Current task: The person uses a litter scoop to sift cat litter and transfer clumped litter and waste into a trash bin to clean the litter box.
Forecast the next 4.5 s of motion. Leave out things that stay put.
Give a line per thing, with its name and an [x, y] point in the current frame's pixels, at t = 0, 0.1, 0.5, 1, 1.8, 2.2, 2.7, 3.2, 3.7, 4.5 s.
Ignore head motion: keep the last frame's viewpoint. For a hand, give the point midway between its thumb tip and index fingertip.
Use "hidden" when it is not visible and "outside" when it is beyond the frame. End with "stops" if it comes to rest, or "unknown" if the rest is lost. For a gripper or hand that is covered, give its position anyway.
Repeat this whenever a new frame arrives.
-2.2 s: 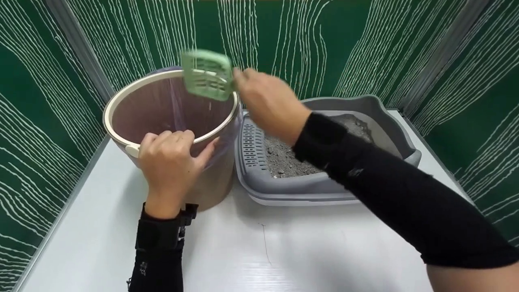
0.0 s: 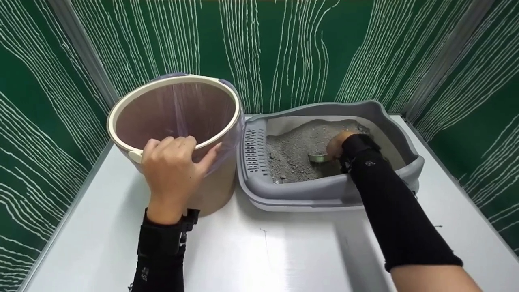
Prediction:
green slotted litter scoop: [319, 157] [319, 156] [317, 147] [319, 136] [323, 130] [321, 128] [314, 123] [318, 125] [319, 126] [304, 107]
right hand: [342, 158] [340, 157] [336, 150] [341, 147] [342, 148] [339, 147] [338, 141] [337, 146] [336, 145] [332, 121]

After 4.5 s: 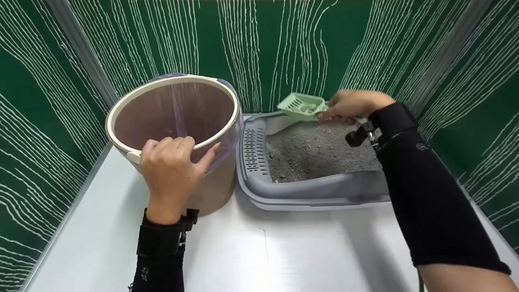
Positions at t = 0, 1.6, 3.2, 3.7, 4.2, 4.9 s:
green slotted litter scoop: [302, 106] [299, 131] [297, 153] [295, 145] [296, 135] [299, 129]
right hand: [331, 120] [314, 134] [321, 155] [319, 151] stops

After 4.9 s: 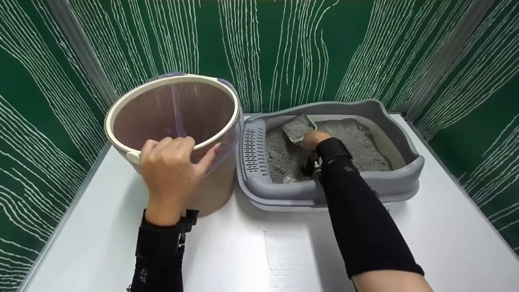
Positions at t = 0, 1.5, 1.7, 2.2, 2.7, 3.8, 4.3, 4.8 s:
green slotted litter scoop: [299, 129] [290, 133] [290, 134] [280, 86] [203, 87] [331, 126] [325, 152] [325, 153]
right hand: [319, 148] [316, 151] [318, 148] [309, 109] [251, 97] [354, 136] [353, 150] [345, 124]

